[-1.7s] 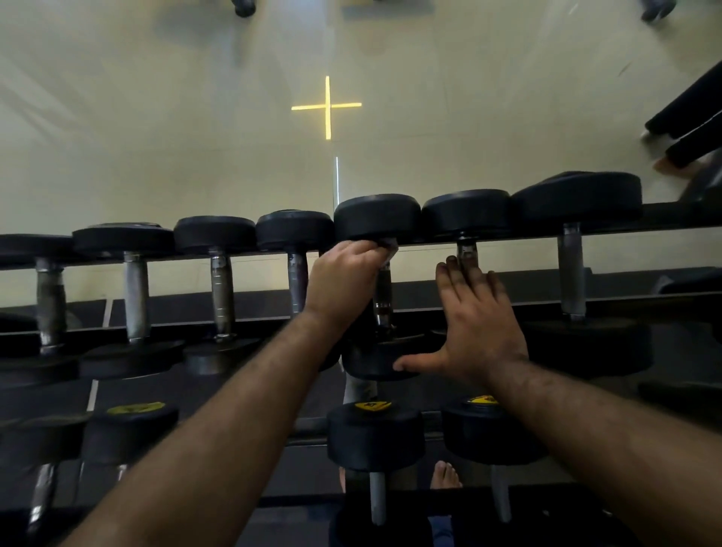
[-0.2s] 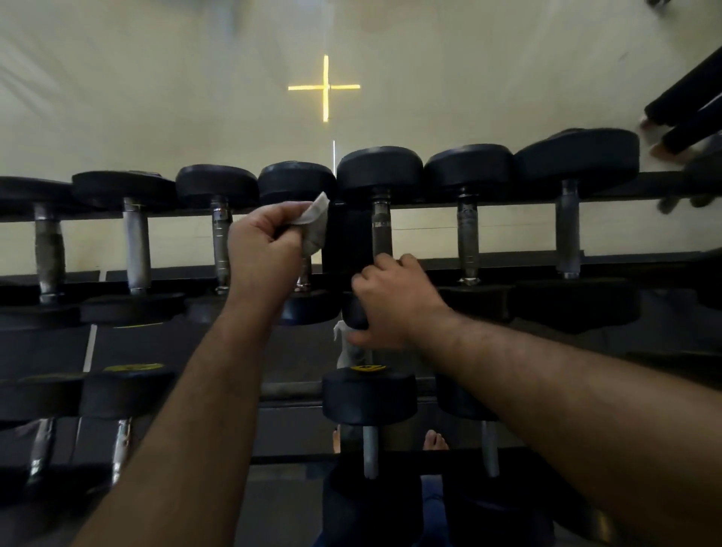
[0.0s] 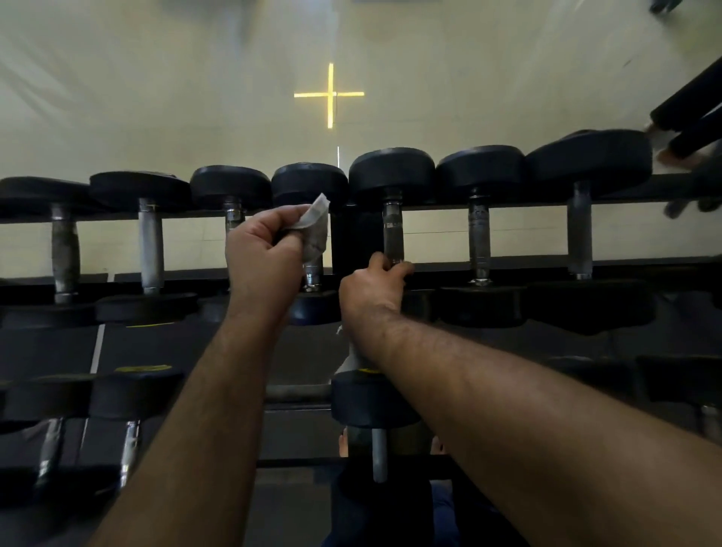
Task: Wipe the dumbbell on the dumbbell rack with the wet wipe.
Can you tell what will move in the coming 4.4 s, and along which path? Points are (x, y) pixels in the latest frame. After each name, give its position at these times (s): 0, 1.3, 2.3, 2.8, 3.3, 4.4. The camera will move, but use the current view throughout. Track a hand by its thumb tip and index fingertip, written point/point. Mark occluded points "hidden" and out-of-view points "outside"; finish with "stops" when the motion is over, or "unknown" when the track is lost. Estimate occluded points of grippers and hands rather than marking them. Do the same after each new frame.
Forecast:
white wet wipe: (314, 223) hidden (395, 258) (427, 259) (499, 252) (503, 215)
left hand: (307, 227)/(314, 213) (421, 284)/(439, 284) (383, 271)/(406, 256) (412, 262)/(436, 243) (511, 253)/(495, 239) (490, 231)/(492, 225)
right hand: (363, 315)/(365, 297) (400, 315)/(459, 216) (403, 314)/(453, 228) (411, 312)/(461, 230) (536, 279)/(591, 200) (524, 280)/(574, 209)

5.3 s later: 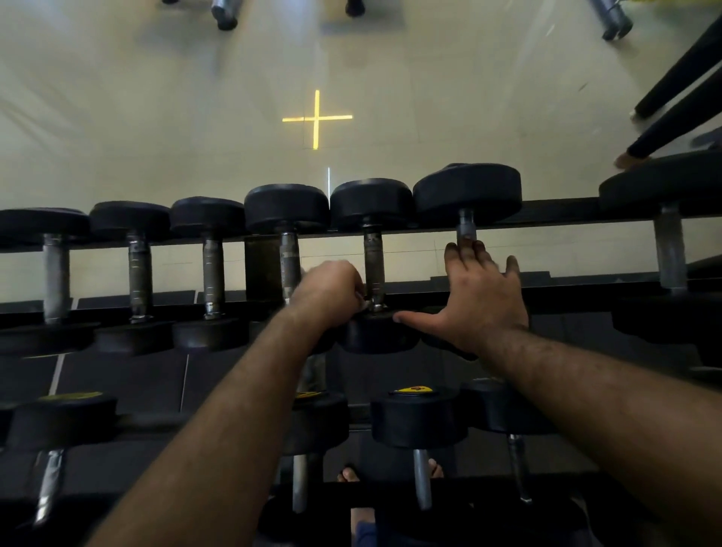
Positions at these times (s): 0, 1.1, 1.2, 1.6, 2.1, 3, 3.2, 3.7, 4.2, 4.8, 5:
white wet wipe: hidden (262, 263) (259, 265) (316, 255) (385, 262) (356, 283) (349, 287) (332, 276) (313, 263) (244, 281) (275, 263)
left hand: (358, 295)/(359, 296) (263, 258)/(265, 255) (259, 260)/(260, 255) (320, 246)/(319, 244) (375, 270)/(386, 267) (385, 307)/(403, 311) (349, 294)/(359, 290) (358, 266)/(373, 257) (315, 261)/(314, 252) (243, 281)/(240, 269) (277, 259)/(271, 253)
right hand: (391, 310)/(454, 241) (352, 337)/(347, 326) (357, 342)/(344, 326) (351, 359)/(373, 306) (390, 337)/(435, 244) (392, 341)/(435, 246) (392, 340)/(434, 247) (391, 339)/(434, 247) (361, 390)/(359, 296) (349, 346)/(344, 325) (367, 358)/(351, 311)

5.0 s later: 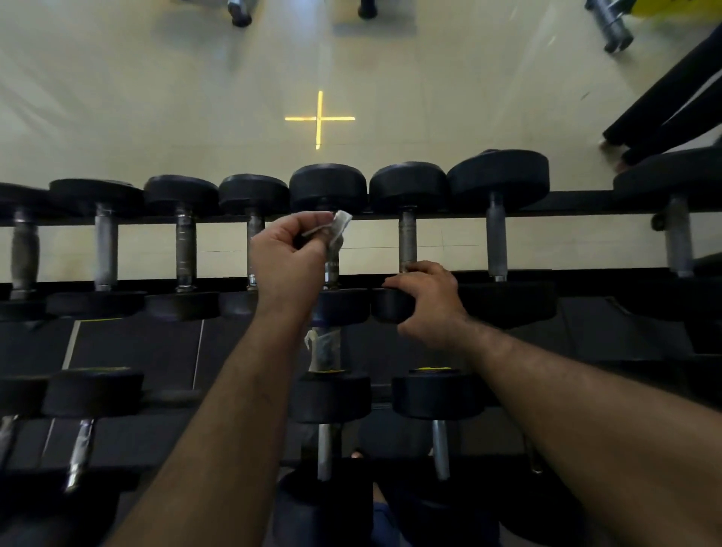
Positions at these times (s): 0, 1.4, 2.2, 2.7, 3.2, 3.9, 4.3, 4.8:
white wet wipe: (335, 229) hidden hidden hidden hidden (348, 220) (382, 220) (413, 276)
left hand: (337, 225)/(332, 220) (443, 264)/(453, 262) (396, 260)/(409, 259) (392, 257)/(414, 254) (403, 278)/(424, 276) (349, 228)/(347, 208) (387, 215)/(381, 204) (408, 269)/(424, 264)
right hand: (403, 328)/(387, 285) (435, 306)/(467, 239) (434, 305)/(466, 239) (433, 307)/(467, 239) (435, 314)/(462, 245) (390, 312)/(384, 301) (402, 328)/(411, 277) (432, 301)/(463, 240)

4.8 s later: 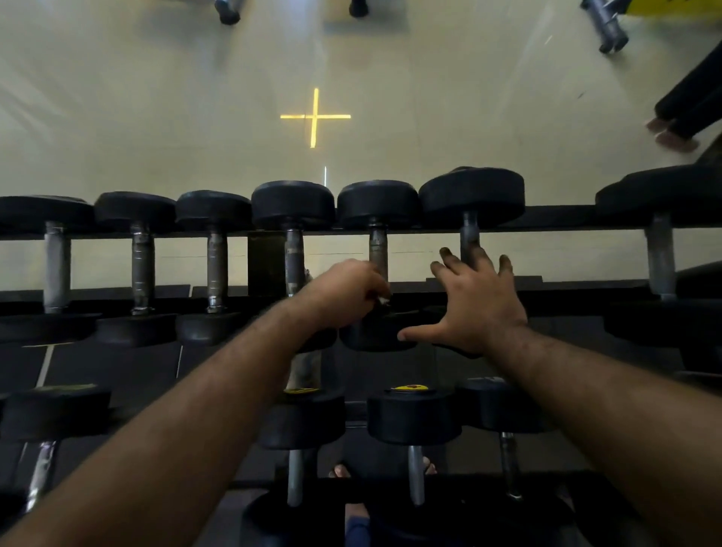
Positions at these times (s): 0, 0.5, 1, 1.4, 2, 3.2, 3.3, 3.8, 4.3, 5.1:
white wet wipe: (381, 299) (393, 297) (359, 287) (366, 267) (388, 254) (493, 255) (501, 255) (499, 289) (491, 285) (506, 255)
left hand: (376, 291)/(394, 286) (388, 290)/(400, 291) (352, 288)/(362, 287) (362, 262)/(368, 257) (375, 273)/(391, 269) (487, 247)/(501, 223) (479, 276)/(503, 257) (473, 295)/(500, 292) (490, 280)/(503, 281) (478, 229)/(490, 219)
right hand: (396, 331)/(435, 261) (398, 334)/(435, 266) (399, 338)/(437, 269) (398, 337)/(433, 265) (397, 337)/(435, 263) (498, 291)/(533, 218) stops

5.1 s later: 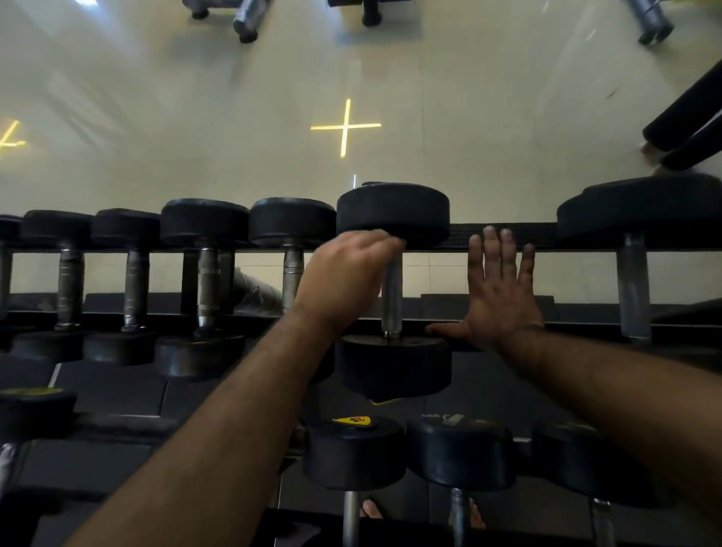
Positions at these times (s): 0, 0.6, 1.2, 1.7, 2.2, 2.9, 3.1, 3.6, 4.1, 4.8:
white wet wipe: (417, 283) (434, 258) (394, 323) (370, 306) (371, 265) (368, 264) (368, 317) (493, 287) (677, 316) (658, 333)
left hand: (380, 252)/(397, 241) (422, 273)/(434, 261) (379, 317)/(401, 314) (353, 306)/(376, 301) (373, 279)/(388, 264) (358, 278)/(369, 273) (350, 316)/(369, 317) (478, 306)/(512, 282) (680, 302)/(680, 312) (655, 333)/(656, 331)
right hand: (424, 320)/(478, 238) (424, 320)/(478, 242) (424, 324)/(478, 244) (424, 322)/(478, 240) (424, 323)/(478, 241) (425, 322)/(480, 238) (426, 321)/(482, 236) (597, 362)/(616, 280) outside outside

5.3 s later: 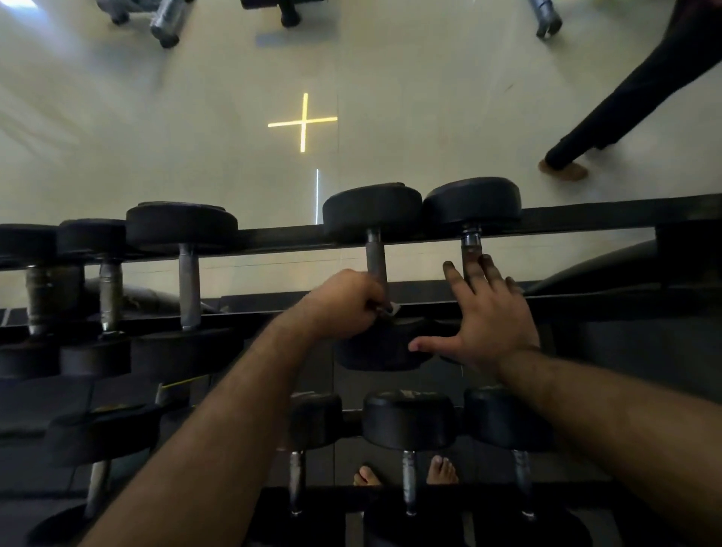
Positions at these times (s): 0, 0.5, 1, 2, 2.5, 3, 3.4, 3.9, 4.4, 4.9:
white wet wipe: (385, 309) (368, 306) (420, 303) (381, 274) (384, 272) (360, 305) (356, 305) (359, 257) (378, 270) (463, 262)
left hand: (381, 304)/(391, 300) (363, 299)/(370, 300) (422, 302)/(430, 300) (376, 298)/(400, 293) (362, 281)/(378, 269) (347, 303)/(365, 302) (339, 305)/(360, 301) (352, 260)/(361, 250) (365, 272)/(375, 255) (469, 260)/(459, 250)
right hand: (406, 337)/(450, 259) (409, 337)/(446, 270) (407, 338)/(446, 272) (409, 338)/(445, 274) (410, 339)/(445, 275) (409, 340)/(443, 271) (410, 341)/(443, 271) (409, 340)/(442, 273) (413, 344)/(447, 266) (558, 247)/(587, 204)

